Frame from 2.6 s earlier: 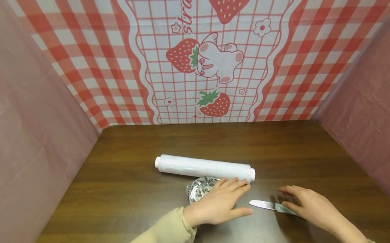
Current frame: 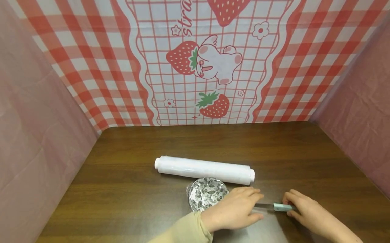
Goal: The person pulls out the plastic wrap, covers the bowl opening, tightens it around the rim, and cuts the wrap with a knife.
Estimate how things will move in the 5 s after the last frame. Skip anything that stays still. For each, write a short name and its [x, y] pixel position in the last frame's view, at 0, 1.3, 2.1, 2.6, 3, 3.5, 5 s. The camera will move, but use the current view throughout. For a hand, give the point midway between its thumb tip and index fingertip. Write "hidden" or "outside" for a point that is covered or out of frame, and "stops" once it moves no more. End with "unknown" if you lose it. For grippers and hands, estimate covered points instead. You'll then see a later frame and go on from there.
folding knife with mint-green handle: [281, 207] [250, 190] [227, 174] [219, 164] [219, 164] [219, 164] [220, 156]
left hand: [267, 205] [244, 189] [226, 173] [217, 166] [217, 165] [218, 165] [218, 158]
right hand: [288, 211] [260, 192] [237, 175] [225, 167] [223, 166] [223, 164] [226, 154]

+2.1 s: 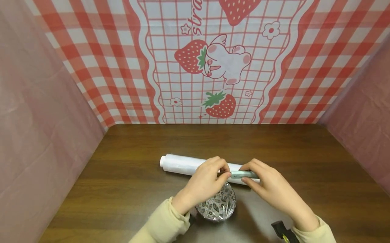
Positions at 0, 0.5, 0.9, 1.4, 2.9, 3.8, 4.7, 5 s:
folding knife with mint-green handle: [238, 175] [229, 166] [228, 166] [228, 165] [227, 157] [228, 155] [225, 156] [224, 155]
left hand: [233, 173] [224, 167] [224, 166] [225, 165] [225, 158] [219, 158] [216, 158] [215, 158]
right hand: [244, 176] [232, 167] [230, 166] [231, 165] [234, 155] [239, 157] stops

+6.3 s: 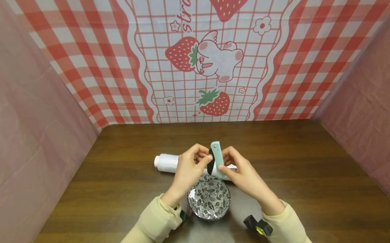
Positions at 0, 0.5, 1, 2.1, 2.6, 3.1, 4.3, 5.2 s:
folding knife with mint-green handle: [217, 158] [217, 159] [217, 159] [221, 161] [222, 162] [226, 160] [247, 177] [252, 202]
left hand: [214, 154] [216, 156] [217, 157] [220, 159] [218, 159] [216, 155] [209, 152] [195, 145]
right hand: [222, 162] [221, 162] [221, 162] [222, 158] [223, 160] [228, 158] [248, 173] [251, 197]

